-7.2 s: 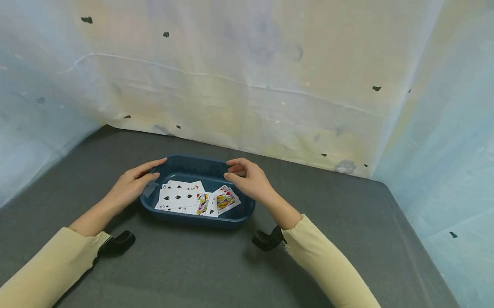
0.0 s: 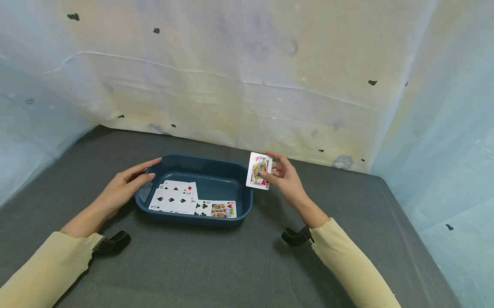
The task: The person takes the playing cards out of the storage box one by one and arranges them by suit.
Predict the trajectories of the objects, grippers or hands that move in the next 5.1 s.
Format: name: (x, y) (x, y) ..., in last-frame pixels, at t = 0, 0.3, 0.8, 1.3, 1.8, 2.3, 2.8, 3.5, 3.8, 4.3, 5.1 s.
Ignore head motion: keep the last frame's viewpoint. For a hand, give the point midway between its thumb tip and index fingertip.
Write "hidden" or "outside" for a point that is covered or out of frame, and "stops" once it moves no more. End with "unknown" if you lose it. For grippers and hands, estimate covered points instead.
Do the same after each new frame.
jack of hearts card: (259, 171) (270, 177) (270, 189) (268, 194) stops
king of hearts card: (222, 209) (222, 209) (222, 209) (222, 209) (222, 209) (222, 209) (222, 209) (222, 209) (222, 209) (219, 206) (249, 180)
right hand: (260, 163) (271, 171) (270, 184) (268, 189) (267, 190) (264, 175) (230, 171) (208, 204) (210, 206) (211, 204) (244, 169)

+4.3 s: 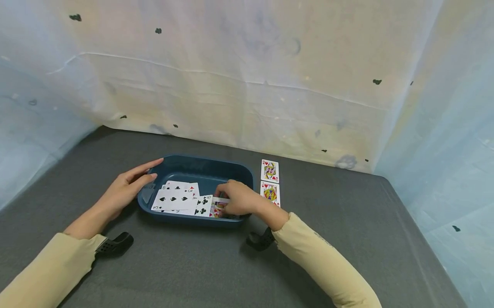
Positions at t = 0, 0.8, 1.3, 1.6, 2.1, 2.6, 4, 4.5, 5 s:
king of hearts card: (221, 207) (251, 180) (274, 207) (272, 218) (271, 227) (271, 228) (271, 220) stops
right hand: (213, 205) (247, 170) (275, 197) (273, 210) (272, 220) (271, 220) (176, 178) (174, 199) (181, 206)

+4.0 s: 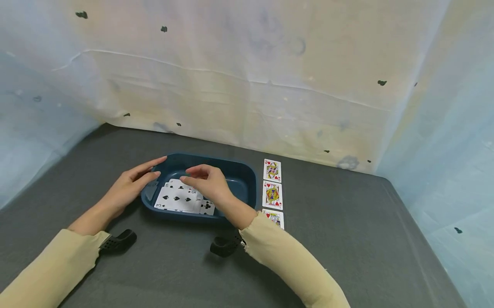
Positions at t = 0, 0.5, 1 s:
right hand: (179, 177) (177, 197) (184, 205)

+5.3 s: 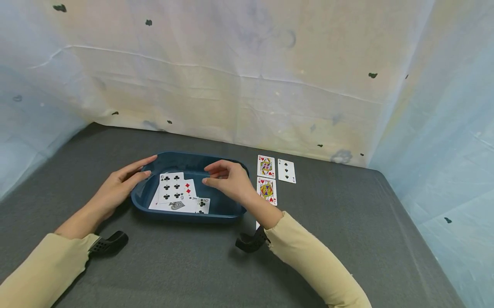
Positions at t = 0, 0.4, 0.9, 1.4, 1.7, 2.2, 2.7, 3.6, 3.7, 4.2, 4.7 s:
ace of spades card: (177, 205) (177, 205) (176, 205) (183, 199) (199, 185) (234, 167) (276, 172) (290, 195) stops
right hand: (201, 176) (181, 191) (183, 202) (191, 199) (203, 183) (239, 167) (276, 172) (291, 194) (290, 194) (287, 196) (287, 185)

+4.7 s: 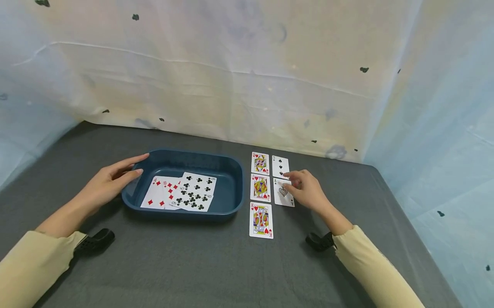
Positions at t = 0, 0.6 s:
right hand: (280, 181) (215, 164)

